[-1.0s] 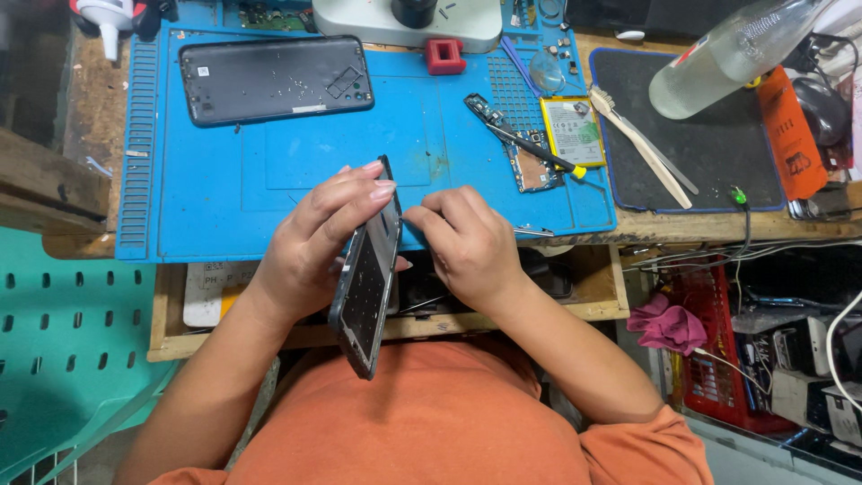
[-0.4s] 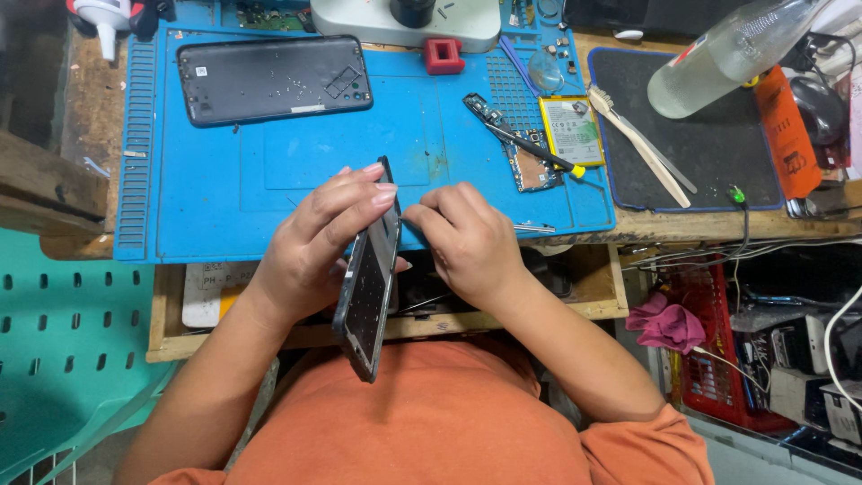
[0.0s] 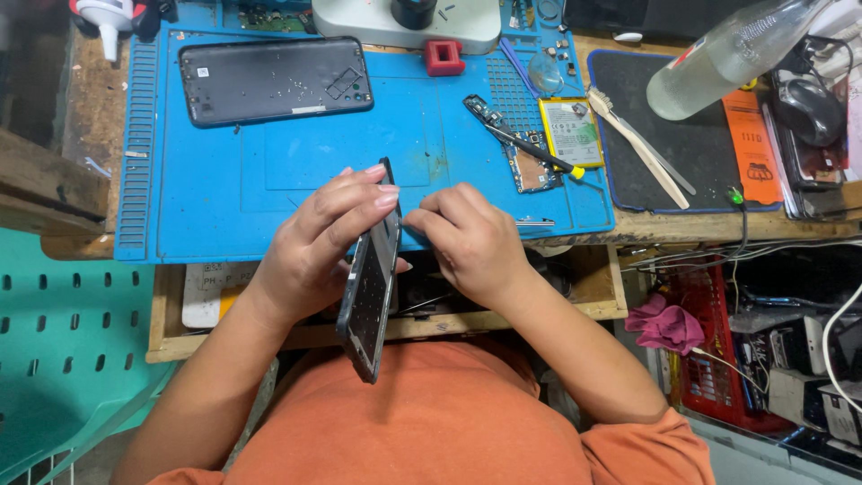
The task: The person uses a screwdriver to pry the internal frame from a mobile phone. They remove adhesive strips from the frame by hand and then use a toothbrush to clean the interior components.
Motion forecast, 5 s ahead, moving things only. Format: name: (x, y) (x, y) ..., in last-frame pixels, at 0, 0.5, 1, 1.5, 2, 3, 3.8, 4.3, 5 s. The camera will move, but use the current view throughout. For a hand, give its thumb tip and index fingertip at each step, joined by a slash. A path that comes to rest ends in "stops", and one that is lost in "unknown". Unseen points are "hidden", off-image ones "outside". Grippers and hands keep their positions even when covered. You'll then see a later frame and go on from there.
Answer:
black phone frame: (369, 271) (369, 270) (367, 268) (369, 270) (354, 261) (331, 232) (344, 248) (335, 241) (359, 270)
thin silver metal screwdriver: (521, 224) (520, 227) (519, 228) (521, 221) (539, 219) (519, 212) (521, 218) (516, 200) (519, 212)
left hand: (405, 263)/(391, 202) (404, 263)/(390, 199) (407, 262)/(390, 198) (407, 263)/(390, 202) (405, 259)/(372, 176) (401, 256)/(349, 138) (402, 256)/(351, 150) (398, 257)/(351, 146) (401, 263)/(373, 189)
right hand: (431, 230)/(409, 217) (429, 227)/(410, 212) (431, 228)/(412, 211) (427, 229)/(412, 215) (427, 208)/(431, 202) (420, 210)/(405, 193) (428, 217)/(408, 202) (427, 222)/(406, 211) (433, 232)/(410, 218)

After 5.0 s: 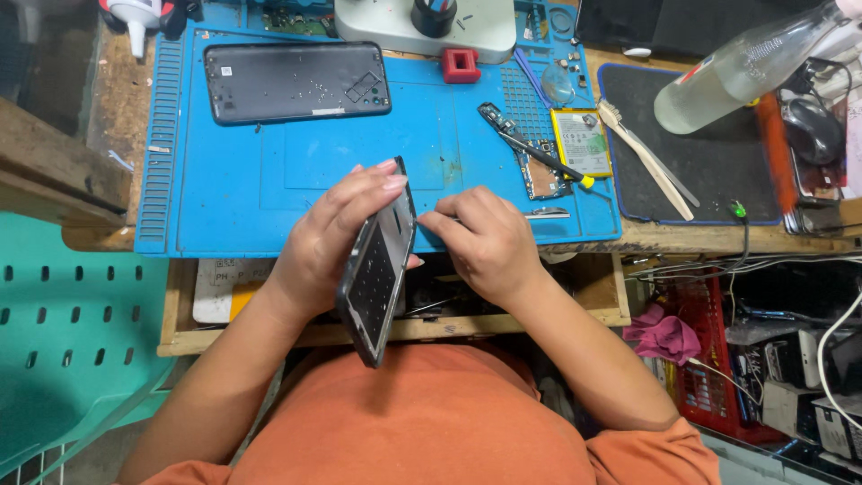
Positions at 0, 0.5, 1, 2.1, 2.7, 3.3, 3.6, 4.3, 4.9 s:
black phone frame: (377, 264) (384, 270) (388, 274) (391, 278) (394, 279) (396, 280) (396, 281) (397, 278) (375, 258)
thin silver metal screwdriver: (531, 214) (532, 222) (532, 225) (541, 226) (533, 227) (536, 260) (537, 289) (537, 299) (603, 244)
left hand: (416, 260)/(395, 187) (420, 262)/(407, 208) (416, 260)/(415, 229) (415, 264)/(416, 238) (412, 261)/(418, 245) (407, 258)/(421, 249) (405, 261)/(424, 253) (409, 257)/(421, 249) (418, 257)/(390, 197)
right hand: (446, 231)/(425, 216) (448, 227)/(430, 211) (444, 232)/(425, 212) (441, 223)/(432, 215) (440, 230)/(425, 210) (442, 265)/(425, 252) (441, 303)/(418, 285) (442, 311)/(424, 301) (501, 224)/(483, 204)

